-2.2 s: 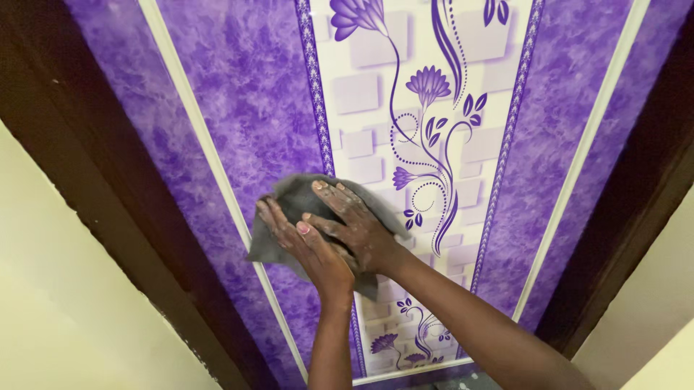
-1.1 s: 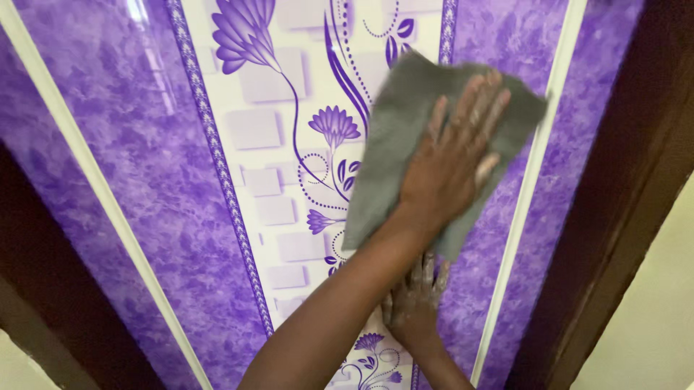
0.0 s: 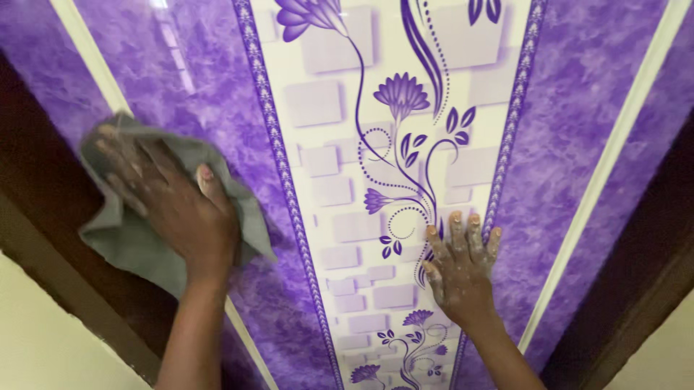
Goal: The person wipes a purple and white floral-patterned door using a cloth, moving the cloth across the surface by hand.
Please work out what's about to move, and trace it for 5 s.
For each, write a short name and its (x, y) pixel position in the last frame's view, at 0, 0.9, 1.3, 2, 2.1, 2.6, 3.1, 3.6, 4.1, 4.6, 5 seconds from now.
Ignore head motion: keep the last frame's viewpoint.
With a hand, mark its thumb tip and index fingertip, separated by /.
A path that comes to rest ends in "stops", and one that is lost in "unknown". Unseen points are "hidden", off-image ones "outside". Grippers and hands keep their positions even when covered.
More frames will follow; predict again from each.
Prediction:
gray cloth: (169, 206) (535, 232) (404, 211) (220, 294) (230, 303) (400, 297) (472, 311) (306, 303) (312, 299) (403, 285) (388, 284)
left hand: (203, 165)/(141, 137) (564, 254)/(572, 219) (453, 208)/(435, 157) (242, 266)/(198, 252) (252, 277)/(214, 268) (437, 289)/(416, 261) (505, 303)/(495, 266) (336, 275)/(305, 259) (335, 272)/(301, 258) (445, 294)/(429, 250) (421, 293)/(416, 245)
right hand: (426, 260)/(432, 226) (569, 269)/(537, 215) (495, 256)/(482, 224) (465, 250)/(466, 219) (464, 249)/(465, 219) (472, 249)/(466, 214) (470, 253)/(463, 218) (456, 255)/(455, 224) (453, 253)/(458, 220) (449, 316)/(441, 312) (420, 289)/(419, 287)

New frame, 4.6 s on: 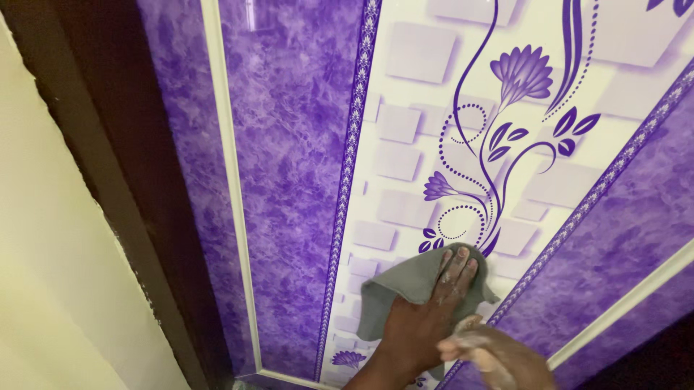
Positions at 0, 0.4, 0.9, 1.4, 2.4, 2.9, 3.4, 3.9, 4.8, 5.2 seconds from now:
gray cloth: (425, 290) (416, 284) (397, 282) (439, 286) (394, 266) (548, 308) (306, 254) (562, 302) (392, 240) (566, 306)
left hand: (469, 315)/(466, 263) (449, 305)/(462, 253) (421, 288)/(380, 239) (478, 344)/(463, 311) (405, 263)/(370, 222) (518, 354)/(494, 289) (350, 240)/(306, 207) (529, 362)/(487, 285) (388, 251)/(351, 215) (519, 356)/(484, 308)
right hand: (468, 340)/(457, 331) (443, 301)/(440, 298) (445, 300)/(449, 266) (423, 304)/(424, 270) (433, 288)/(434, 259) (600, 283)/(600, 264) (358, 301)/(358, 265) (595, 281)/(601, 260) (418, 286)/(420, 245) (631, 292)/(625, 258)

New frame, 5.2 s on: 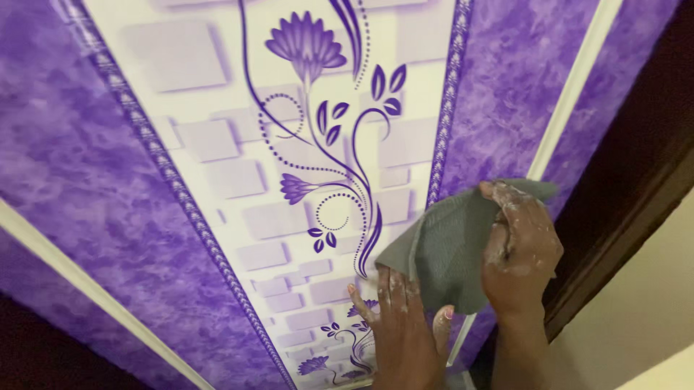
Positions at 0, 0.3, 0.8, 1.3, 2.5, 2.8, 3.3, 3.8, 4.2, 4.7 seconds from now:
gray cloth: (461, 247) (337, 248) (249, 254) (379, 265) (503, 129) (475, 119) (92, 148) (91, 67) (514, 154) (390, 231)
left hand: (443, 305)/(402, 273) (334, 276)/(293, 251) (237, 282)/(164, 266) (371, 303)/(329, 255) (233, 273)/(184, 256) (240, 277)/(189, 263) (307, 272)/(279, 246) (299, 276)/(268, 247) (166, 320)/(53, 293) (214, 122)/(153, 24)
right hand: (501, 216)/(485, 189) (379, 260)/(366, 230) (271, 267)/(255, 230) (380, 269)/(395, 226) (459, 99)/(531, 34) (415, 124)/(457, 69) (40, 184)/outside (69, 138)/outside (472, 132)/(517, 95) (332, 240)/(323, 192)

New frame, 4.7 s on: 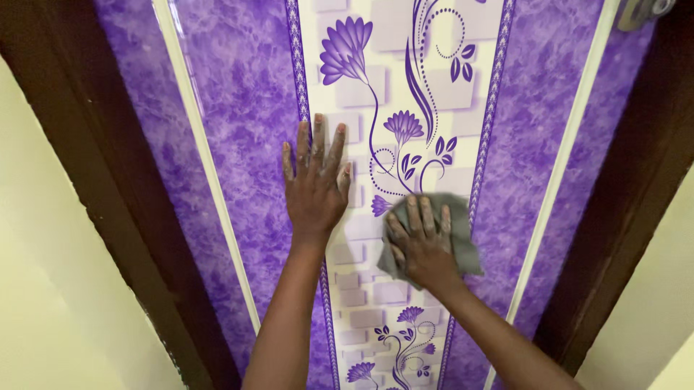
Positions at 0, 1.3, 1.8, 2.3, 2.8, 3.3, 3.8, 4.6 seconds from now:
gray cloth: (429, 238) (377, 275) (550, 157) (485, 288) (321, 254) (233, 288) (358, 274) (539, 242)
left hand: (352, 164)/(344, 125) (361, 151)/(348, 114) (357, 155)/(346, 119) (358, 151)/(344, 116) (361, 150)/(349, 112) (359, 153)/(344, 116) (354, 151)/(340, 114) (354, 156)/(339, 123)
right hand: (391, 243)/(391, 210) (359, 297)/(344, 273) (519, 143)/(543, 114) (447, 299)/(478, 267) (314, 281)/(300, 257) (284, 347)/(267, 332) (344, 294)/(326, 271) (503, 235)/(534, 218)

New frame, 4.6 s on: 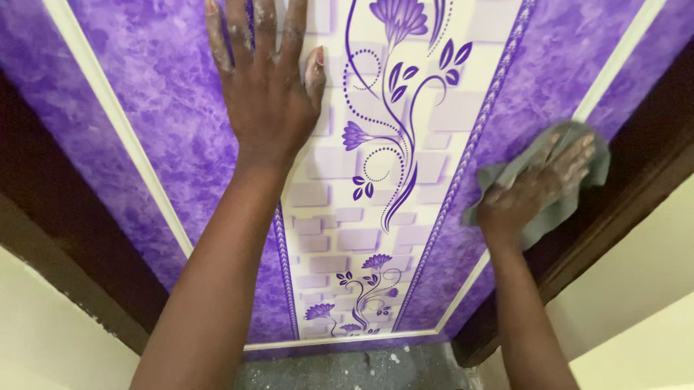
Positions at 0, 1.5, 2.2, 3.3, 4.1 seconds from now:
gray cloth: (540, 184) (306, 273) (541, 29) (138, 27) outside
left hand: (321, 51)/outside (325, 49)/outside (318, 122)/(288, 66) (341, 200)/(314, 168) (326, 205)/(310, 175)
right hand: (498, 175)/(541, 155) (283, 292)/(259, 283) (487, 32)/outside (108, 89)/(48, 11) outside

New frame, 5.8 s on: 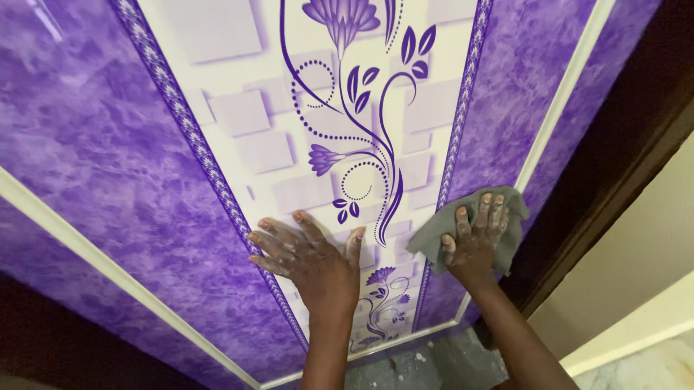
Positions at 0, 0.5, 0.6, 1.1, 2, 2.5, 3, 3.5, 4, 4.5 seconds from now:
gray cloth: (473, 231) (468, 228) (464, 231) (466, 241) (386, 266) (483, 220) (376, 287) (380, 286) (445, 232) (379, 270)
left hand: (363, 231)/(294, 211) (378, 324)/(290, 254) (375, 311)/(273, 256) (328, 249)/(250, 205) (339, 250)/(253, 212) (341, 244)/(253, 209) (343, 244)/(251, 208) (340, 245)/(251, 209) (343, 246)/(255, 211) (341, 248)/(258, 209)
right hand: (442, 238)/(457, 208) (444, 231)/(462, 204) (442, 235)/(462, 207) (439, 239)/(464, 213) (359, 295)/(350, 262) (453, 222)/(484, 194) (351, 306)/(339, 280) (358, 312)/(337, 291) (412, 240)/(421, 210) (346, 291)/(345, 260)

